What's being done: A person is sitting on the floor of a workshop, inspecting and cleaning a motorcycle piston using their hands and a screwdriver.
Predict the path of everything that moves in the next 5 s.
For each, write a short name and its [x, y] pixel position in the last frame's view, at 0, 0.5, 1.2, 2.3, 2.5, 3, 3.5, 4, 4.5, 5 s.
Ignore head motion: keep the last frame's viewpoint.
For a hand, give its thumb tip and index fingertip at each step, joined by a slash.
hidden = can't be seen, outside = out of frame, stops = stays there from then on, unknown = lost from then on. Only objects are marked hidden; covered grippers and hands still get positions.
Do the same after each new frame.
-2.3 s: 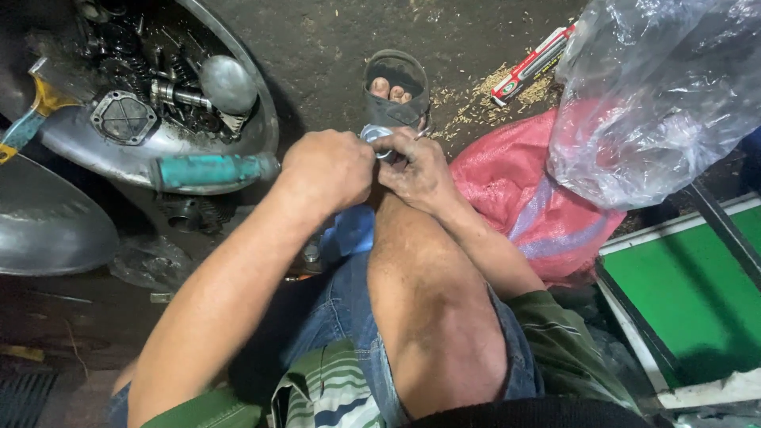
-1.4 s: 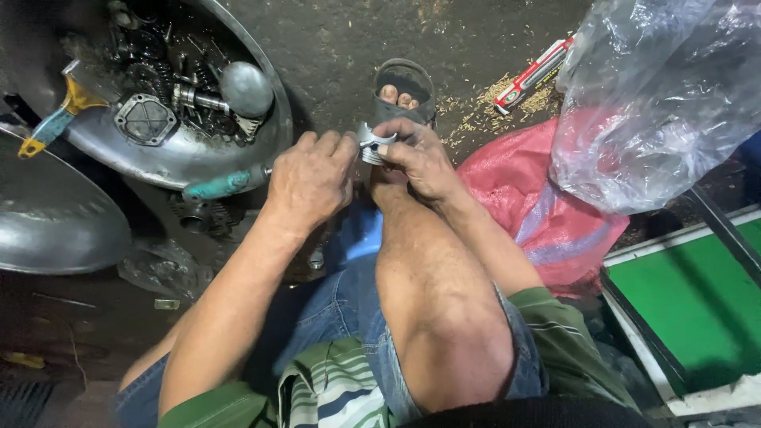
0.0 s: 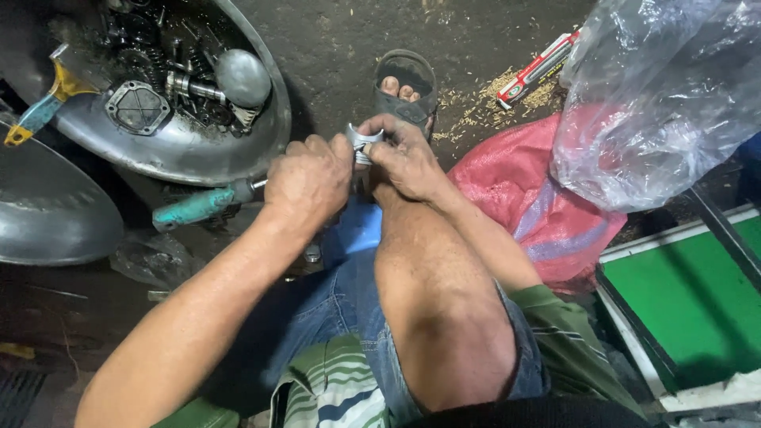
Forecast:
silver motorcycle piston: [363, 145] [364, 141] [364, 146] [359, 137] [360, 137] [364, 138] [366, 146] [368, 144] [363, 143] [380, 140]
teal-handled screwdriver: [247, 189] [232, 183] [242, 180] [228, 195] [227, 192] [234, 176] [222, 159] [224, 182] [249, 167] [230, 204]
left hand: [333, 151]/[326, 152] [328, 158]/[321, 159] [329, 165]/[334, 146] [310, 169]/[317, 155] [307, 169]/[317, 149] [321, 160]/[333, 139] [322, 160]/[330, 151] [312, 170]/[313, 168] [335, 168]/[332, 169] [342, 186]/[325, 159]
right hand: [366, 153]/[356, 135] [370, 151]/[362, 133] [362, 160]/[359, 138] [370, 153]/[359, 130] [370, 155]/[358, 133] [366, 159]/[358, 134] [372, 163]/[360, 144] [367, 168]/[361, 144] [357, 174]/[358, 151] [393, 153]/[395, 142]

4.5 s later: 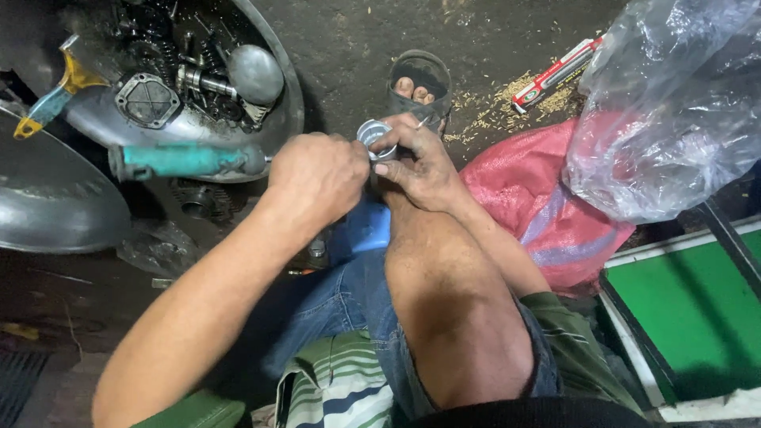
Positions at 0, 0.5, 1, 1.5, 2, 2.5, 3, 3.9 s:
silver motorcycle piston: [376, 140] [395, 139] [402, 128] [392, 140] [430, 93] [439, 100] [444, 97] [447, 99]
teal-handled screwdriver: [256, 159] [236, 197] [313, 191] [341, 218] [367, 243] [393, 209] [400, 206] [403, 209]
left hand: [345, 164]/[341, 164] [353, 183]/[336, 155] [410, 162]/[383, 115] [415, 159]/[389, 135] [373, 249]/[377, 244] [390, 224]/[396, 187] [394, 226]/[401, 190] [399, 227]/[407, 188]
right hand: [369, 172]/[370, 148] [409, 153]/[409, 141] [423, 128]/[413, 117] [415, 128]/[394, 104] [463, 64]/[411, 79] [476, 71]/[431, 85] [475, 72]/[432, 89] [482, 79]/[448, 79]

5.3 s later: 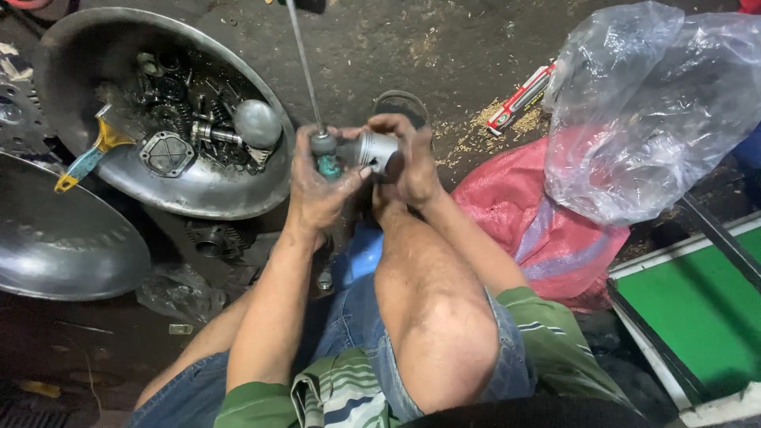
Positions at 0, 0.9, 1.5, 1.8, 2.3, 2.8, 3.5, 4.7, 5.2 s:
silver motorcycle piston: [377, 152] [420, 94] [423, 93] [413, 105] [416, 111] [374, 203] [380, 186] [336, 330] [403, 224]
teal-handled screwdriver: [322, 136] [379, 210] [378, 208] [384, 197] [331, 215] [380, 176] stops
thin metal piston rings: hidden hidden hidden hidden hidden hidden [239, 353] hidden [340, 222]
left hand: [375, 169]/[338, 135] [372, 232]/[380, 201] [371, 226]/[383, 201] [379, 213]/[396, 191] [338, 227]/[331, 208] [363, 220]/[344, 212] [244, 352]/[236, 343] [291, 379]/[279, 378] outside
right hand: [384, 155]/[372, 125] [450, 74]/[413, 83] [450, 78]/[414, 83] [450, 85]/[417, 95] [399, 119]/[418, 89] [364, 238]/[355, 190] [383, 213]/[373, 150] [389, 300]/[296, 337] [468, 179]/[388, 203]

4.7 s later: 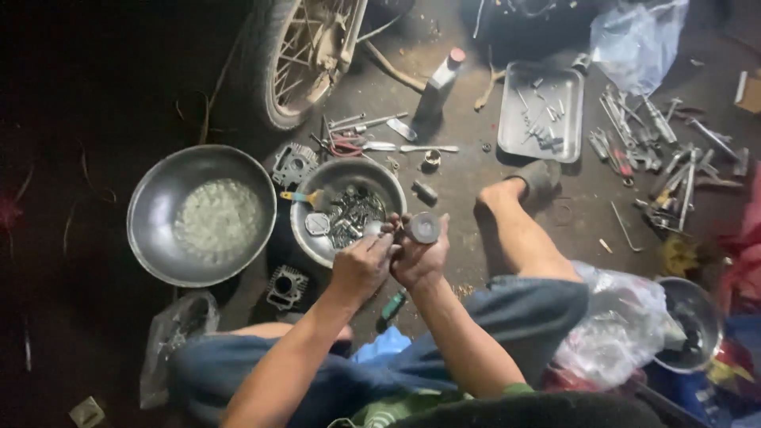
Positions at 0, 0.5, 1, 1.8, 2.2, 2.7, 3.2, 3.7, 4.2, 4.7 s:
silver motorcycle piston: [423, 228] [462, 188] [453, 170] [348, 218] [342, 213] [347, 214] [341, 209] [336, 220] stops
spray can with red top: [442, 78] [442, 78] [383, 159] [308, 261] [305, 250] [316, 259] [312, 259] [313, 258] [311, 257] [310, 263]
thin metal piston rings: hidden [438, 182] [433, 167] hidden hidden hidden hidden hidden hidden hidden
left hand: [394, 245]/[395, 233] [373, 101]/[358, 77] unknown
right hand: [453, 215]/[411, 215] [487, 176]/[459, 176] [474, 160]/[450, 150] [355, 191]/[346, 199] [348, 194]/[342, 209] [353, 188]/[343, 214] [354, 188]/[340, 206] [341, 202]/[333, 199] [342, 195]/[330, 203] [342, 194]/[334, 203]

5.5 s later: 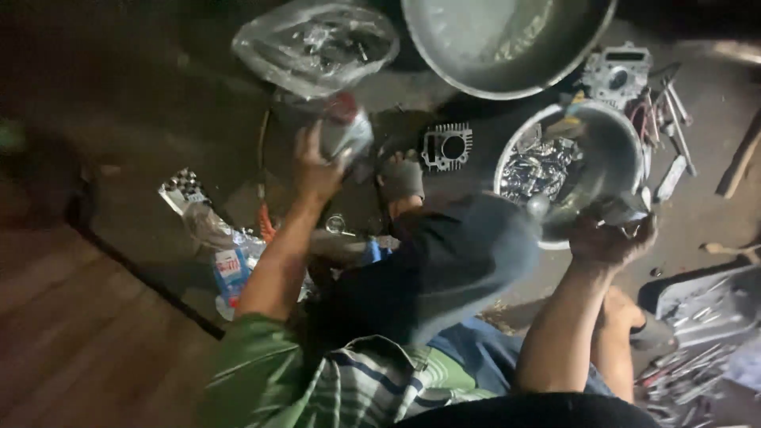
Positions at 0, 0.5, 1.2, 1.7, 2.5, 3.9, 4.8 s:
silver motorcycle piston: [618, 214] [618, 219] [608, 229] [752, 262] outside outside outside
spray can with red top: [346, 133] [370, 80] [458, 67] stops
orange air blow gun with hose: [265, 222] [265, 222] [266, 118] [266, 62] outside outside outside
left hand: [347, 153]/[320, 122] [366, 102]/[344, 56] [245, 193]/[250, 207] [261, 13]/outside [586, 246]/[636, 236] [597, 225]/[636, 217] [602, 220]/[648, 212]
right hand: [649, 213]/[635, 200] [632, 227]/[610, 204] [646, 232]/[625, 218] outside outside outside outside

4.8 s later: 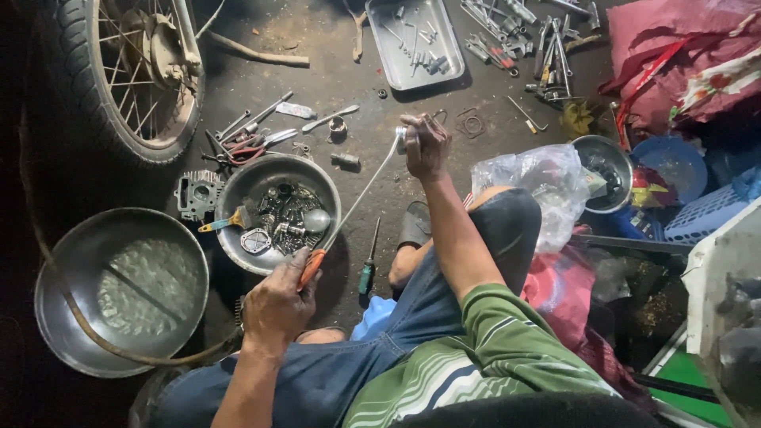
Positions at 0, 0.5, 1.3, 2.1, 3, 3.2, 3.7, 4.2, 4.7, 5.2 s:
silver motorcycle piston: [405, 140] [416, 123] [413, 127] [402, 137] [348, 180] [333, 195] [329, 223] [322, 231] [312, 242] [302, 259]
orange air blow gun with hose: [310, 267] [312, 272] [310, 273] [317, 273] outside hidden hidden hidden hidden hidden
thin metal piston rings: hidden hidden hidden hidden hidden hidden [287, 248] [282, 244] [252, 245] [269, 246]
left hand: [313, 274]/[305, 247] [321, 280]/[313, 257] [321, 279]/[309, 254] [314, 282]/[305, 257] outside outside [272, 244]/[271, 229] [272, 245]/[253, 224] [249, 247]/[236, 234] [264, 248]/[259, 231]
right hand: [411, 136]/[401, 119] [428, 108]/[410, 112] [432, 102]/[406, 115] [417, 117]/[404, 124] [344, 165]/[340, 165] [326, 181]/[321, 187] [318, 193]/[316, 215] [307, 201]/[301, 228] [300, 220]/[299, 230] [282, 240]/[279, 240]

